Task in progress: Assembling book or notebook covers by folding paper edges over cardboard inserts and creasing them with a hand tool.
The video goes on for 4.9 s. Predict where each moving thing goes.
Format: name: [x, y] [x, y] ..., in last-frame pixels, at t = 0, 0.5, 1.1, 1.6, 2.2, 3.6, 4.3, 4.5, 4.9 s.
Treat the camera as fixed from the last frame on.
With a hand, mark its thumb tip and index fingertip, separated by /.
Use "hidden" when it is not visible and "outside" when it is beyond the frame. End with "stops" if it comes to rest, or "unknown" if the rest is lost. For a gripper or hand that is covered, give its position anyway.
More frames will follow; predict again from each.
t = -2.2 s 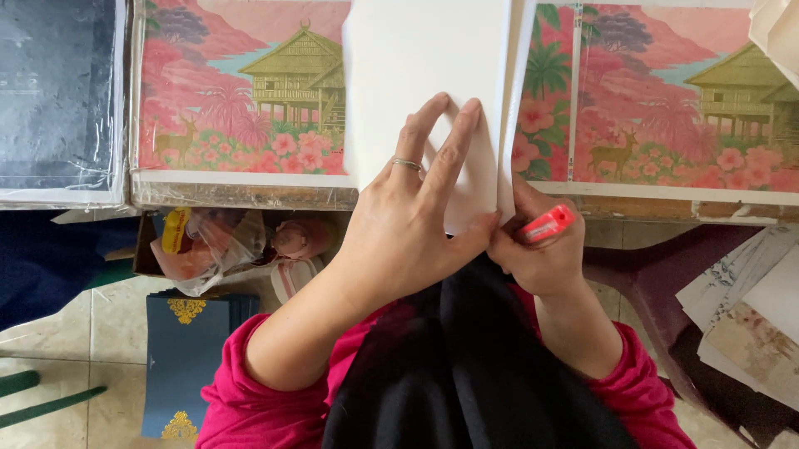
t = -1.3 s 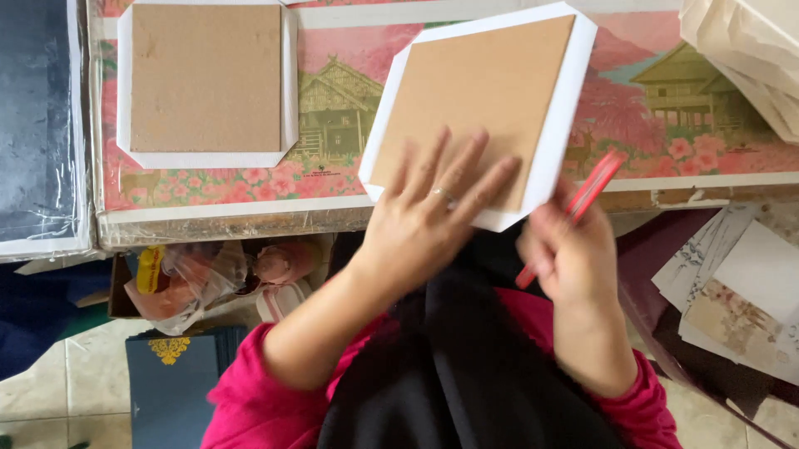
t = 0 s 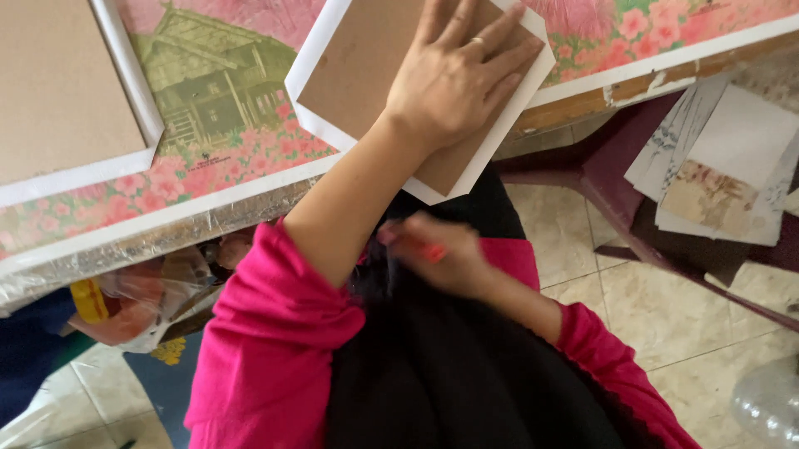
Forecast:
red creasing tool: [427, 251] [540, 127] [543, 80] [478, 102] [603, 113] [627, 97] [574, 83] [445, 137] [476, 119]
cream paper-wrapped cardboard cover: [418, 69] [410, 36] [397, 23] [385, 18] [434, 39] [452, 28] stops
left hand: [519, 79]/[540, 44] [481, 123]/[524, 83] [403, 139]/[390, 93] [367, 133]/[357, 91] [421, 135]/[444, 115] [496, 113]/[542, 63] [426, 121]/[418, 72] [412, 114]/[417, 64] [399, 105]/[415, 60]
right hand: [404, 243]/[404, 217] [543, 145]/[557, 101] [546, 110]/[555, 70] [473, 140]/[477, 100] [589, 132]/[597, 106] [614, 126]/[628, 81] [559, 116]/[573, 75] [467, 156]/[463, 114] [489, 145]/[482, 101]

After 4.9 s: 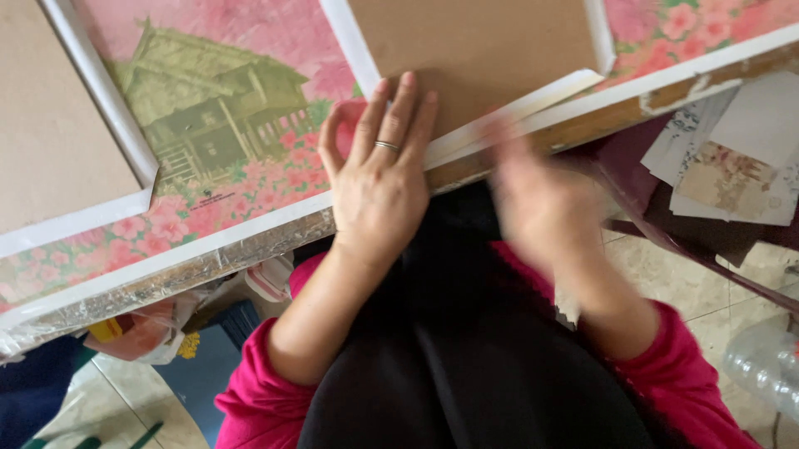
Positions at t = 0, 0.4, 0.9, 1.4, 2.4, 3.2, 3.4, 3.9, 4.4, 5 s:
red creasing tool: [497, 143] [639, 122] [646, 158] outside [661, 133] [559, 175] [630, 172] [679, 179] [533, 135] [573, 101]
cream paper-wrapped cardboard cover: [468, 44] [484, 73] [503, 92] outside outside hidden hidden hidden hidden hidden
cream paper-wrapped cardboard cover: [50, 122] [50, 122] [50, 122] [50, 122] [75, 51] [446, 101] [451, 144] [448, 83] [439, 47] [464, 65]
left hand: [415, 138]/[434, 90] [498, 186]/[514, 158] [344, 138]/[349, 109] [359, 177]/[371, 164] outside [572, 143]/[600, 88] [565, 189]/[600, 154] [561, 135]/[586, 74] [497, 122]/[550, 70] [422, 143]/[420, 109]
right hand: [510, 170]/[504, 127] [629, 144]/[653, 106] [611, 164]/[599, 114] outside [686, 104]/[658, 113] [500, 208]/[513, 178] [559, 170]/[637, 137] [648, 189]/[680, 156] [561, 155]/[562, 107] [558, 143]/[558, 107]

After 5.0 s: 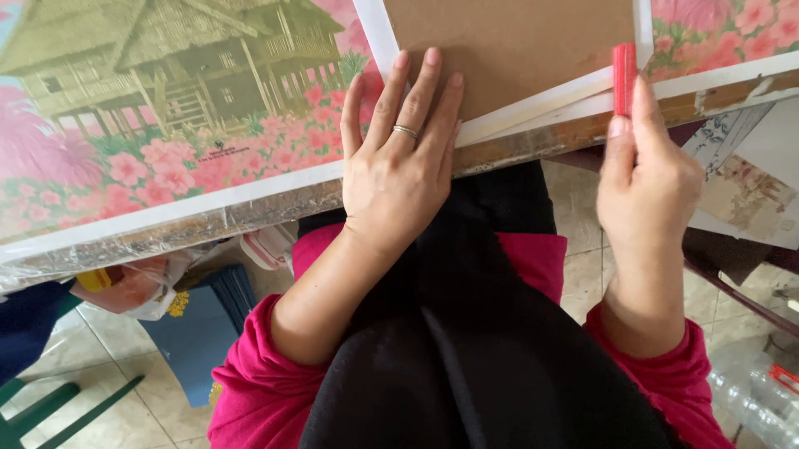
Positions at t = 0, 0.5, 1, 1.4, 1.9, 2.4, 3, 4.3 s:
red creasing tool: [623, 90] [662, 109] [621, 168] [595, 207] [729, 164] [580, 134] [622, 93] [647, 155]
cream paper-wrapped cardboard cover: [506, 37] [479, 7] [519, 111] [519, 109] [501, 37] [500, 35] [515, 28] [545, 94]
left hand: [455, 116]/[459, 77] [399, 89]/[407, 65] [586, 123]/[631, 79] [601, 133]/[652, 95] [589, 127]/[630, 84] [548, 119]/[592, 56] [472, 120]/[484, 79] [401, 108]/[416, 86]
right hand: [598, 134]/[606, 95] [656, 142]/[682, 100] [588, 187]/[611, 164] [549, 191]/[560, 173] [702, 179]/[745, 163] [598, 151]/[620, 109] [600, 132]/[616, 86] [614, 151]/[629, 136]

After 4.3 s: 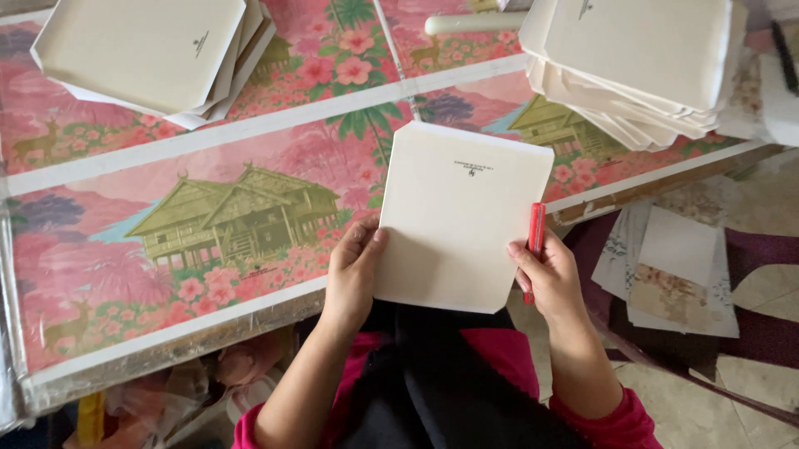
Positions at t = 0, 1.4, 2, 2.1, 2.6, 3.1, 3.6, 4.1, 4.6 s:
red creasing tool: [534, 247] [694, 140] [535, 198] [538, 201] [530, 201] [498, 204] [535, 242] [533, 275] [541, 252]
cream paper-wrapped cardboard cover: [459, 218] [706, 29] [567, 19] [567, 19] [567, 19] hidden hidden hidden hidden
cream paper-wrapped cardboard cover: hidden hidden hidden hidden hidden [157, 75] [354, 173] [432, 221] [429, 214]
cream paper-wrapped cardboard cover: [140, 44] [140, 44] [140, 44] [140, 44] [138, 82] [238, 176] stops
left hand: [376, 233]/[384, 222] [402, 248]/[415, 236] [346, 199]/[357, 184] [265, 133]/[272, 112] [165, 149]/[178, 143] [147, 135]/[153, 131] [256, 107]/[238, 101] [480, 272]/[480, 251] [478, 285]/[479, 227]
right hand: [514, 247]/[520, 238] [693, 104]/[682, 115] [516, 188]/[511, 182] [517, 189]/[511, 183] [512, 189]/[506, 187] [475, 196]/[472, 192] [526, 249]/[517, 228] [512, 273]/[526, 259] [510, 243]/[518, 238]

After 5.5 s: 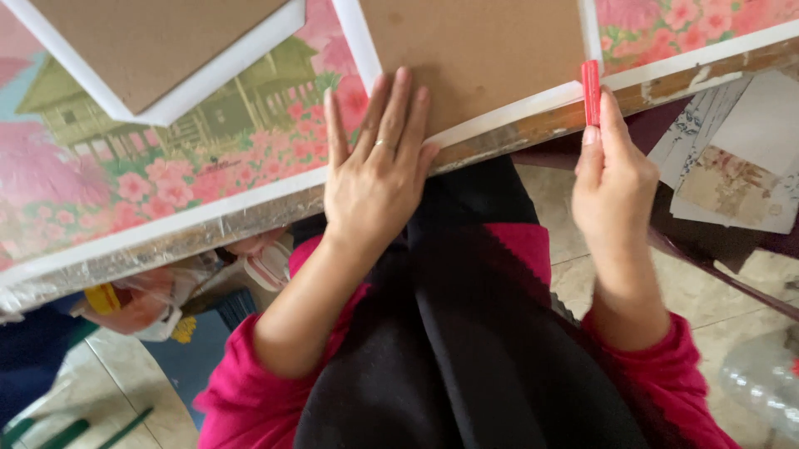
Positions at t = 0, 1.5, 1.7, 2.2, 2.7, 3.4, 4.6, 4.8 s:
red creasing tool: [592, 100] [636, 140] [617, 170] [683, 144] [554, 112] [644, 62] outside outside
cream paper-wrapped cardboard cover: [472, 44] [532, 105] [523, 104] [508, 19] outside outside hidden hidden
left hand: [443, 137]/[425, 83] [584, 148]/[624, 113] [564, 146]/[615, 113] [566, 115]/[606, 69] [526, 91]/[565, 37] [503, 106]/[492, 63] [496, 160]/[477, 209] [746, 360]/[651, 302]
right hand: [584, 136]/[592, 94] [591, 153]/[642, 134] [550, 169]/[603, 150] [679, 155]/[697, 112] [576, 133]/[588, 85] [634, 90]/[659, 50] [586, 6]/outside outside

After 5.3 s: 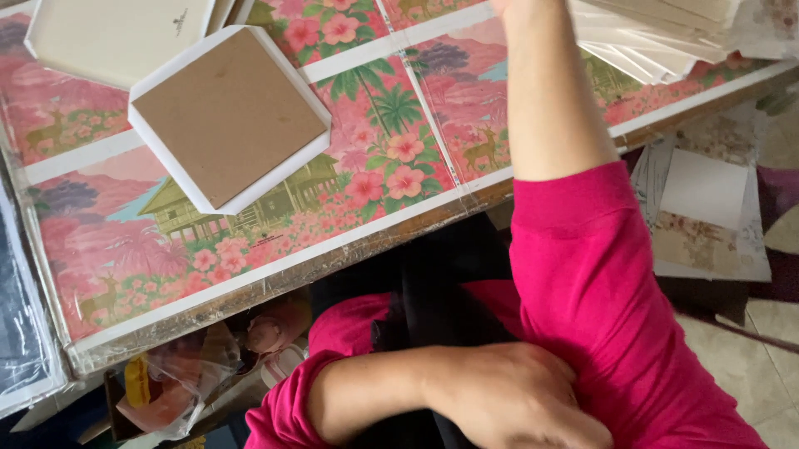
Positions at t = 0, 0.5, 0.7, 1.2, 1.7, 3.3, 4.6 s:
red creasing tool: [490, 81] [557, 111] [595, 129] [581, 192] [582, 203] [589, 158] [484, 169]
cream paper-wrapped cardboard cover: [230, 118] [230, 118] [240, 119] [272, 96] [455, 168] [445, 134] [438, 128]
left hand: [561, 443]/[569, 435] [474, 279]/[476, 267] [338, 184]/[290, 141] [247, 174]/[245, 173] [425, 211]/[430, 209] [513, 187]/[529, 142] [444, 196]/[432, 161]

